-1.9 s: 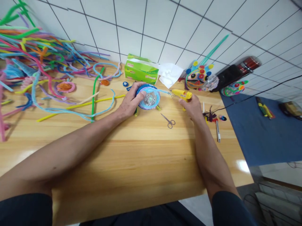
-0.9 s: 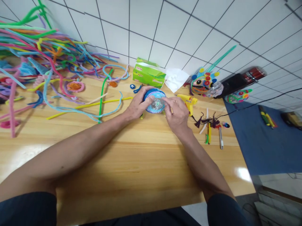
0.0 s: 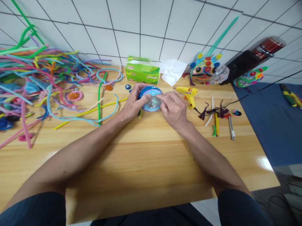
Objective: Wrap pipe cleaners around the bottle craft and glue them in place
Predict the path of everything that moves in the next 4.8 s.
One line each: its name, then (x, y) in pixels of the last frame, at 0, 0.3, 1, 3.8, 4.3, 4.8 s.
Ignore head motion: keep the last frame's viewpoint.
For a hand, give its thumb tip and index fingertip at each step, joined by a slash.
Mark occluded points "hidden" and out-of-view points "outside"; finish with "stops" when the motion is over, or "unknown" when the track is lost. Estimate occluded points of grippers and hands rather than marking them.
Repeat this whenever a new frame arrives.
left hand: (151, 95)/(149, 88) (151, 95)/(149, 86) (149, 98)/(148, 86) outside (148, 91)/(151, 84) (150, 93)/(150, 87)
right hand: (164, 100)/(153, 97) (155, 102)/(153, 96) (152, 109)/(150, 95) (147, 106)/(147, 91) (149, 107)/(149, 92) (151, 109)/(152, 92)

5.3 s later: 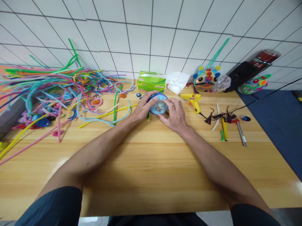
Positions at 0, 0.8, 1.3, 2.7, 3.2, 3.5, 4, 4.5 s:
right hand: (159, 113)/(160, 99) (161, 113)/(158, 99) (168, 108)/(159, 103) (168, 106)/(160, 103) (167, 105)/(159, 105) (168, 105)/(159, 102) (170, 105)/(161, 102) (164, 107)/(168, 96)

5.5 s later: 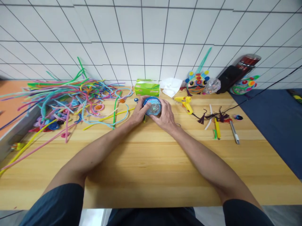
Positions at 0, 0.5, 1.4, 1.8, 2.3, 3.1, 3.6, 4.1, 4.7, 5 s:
yellow hot glue gun: (185, 102) (185, 102) (187, 97) (176, 100) (171, 101) (170, 101) (172, 101) stops
right hand: (150, 114)/(156, 97) (186, 101)/(201, 87) (184, 103)/(185, 103) (172, 110)/(174, 108) (167, 109)/(169, 107) (167, 109)/(169, 109) (166, 109)/(169, 109) (167, 108)/(170, 108) stops

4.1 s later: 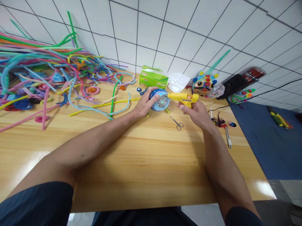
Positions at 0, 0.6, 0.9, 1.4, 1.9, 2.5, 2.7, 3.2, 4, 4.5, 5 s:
right hand: (176, 106)/(177, 106) (177, 106)/(180, 106) (178, 106)/(180, 106) (176, 106)/(178, 107) (176, 106)/(178, 107) (177, 105)/(179, 107) (176, 105)/(178, 107) (177, 105)/(179, 106) (177, 106)/(178, 105) (178, 107)/(180, 107) (184, 104)/(185, 105)

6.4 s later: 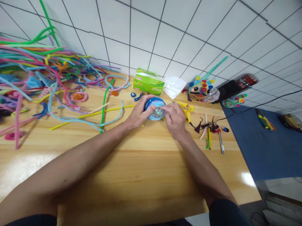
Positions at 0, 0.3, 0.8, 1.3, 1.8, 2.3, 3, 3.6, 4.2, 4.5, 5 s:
right hand: (167, 111)/(157, 108) (167, 110)/(157, 108) (167, 111)/(157, 109) (166, 111)/(157, 110) (156, 115)/(156, 107) (154, 117)/(155, 106) (156, 115)/(157, 107) (153, 118)/(157, 105) (160, 113)/(156, 108) (160, 114)/(155, 108) (152, 118)/(155, 105)

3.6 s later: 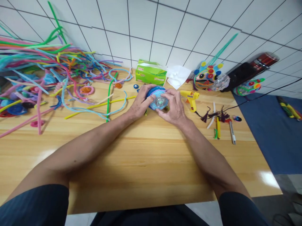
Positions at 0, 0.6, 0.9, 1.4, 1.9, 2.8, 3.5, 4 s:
right hand: (157, 108)/(159, 94) (162, 102)/(159, 97) (162, 102)/(158, 96) (155, 108)/(157, 94) stops

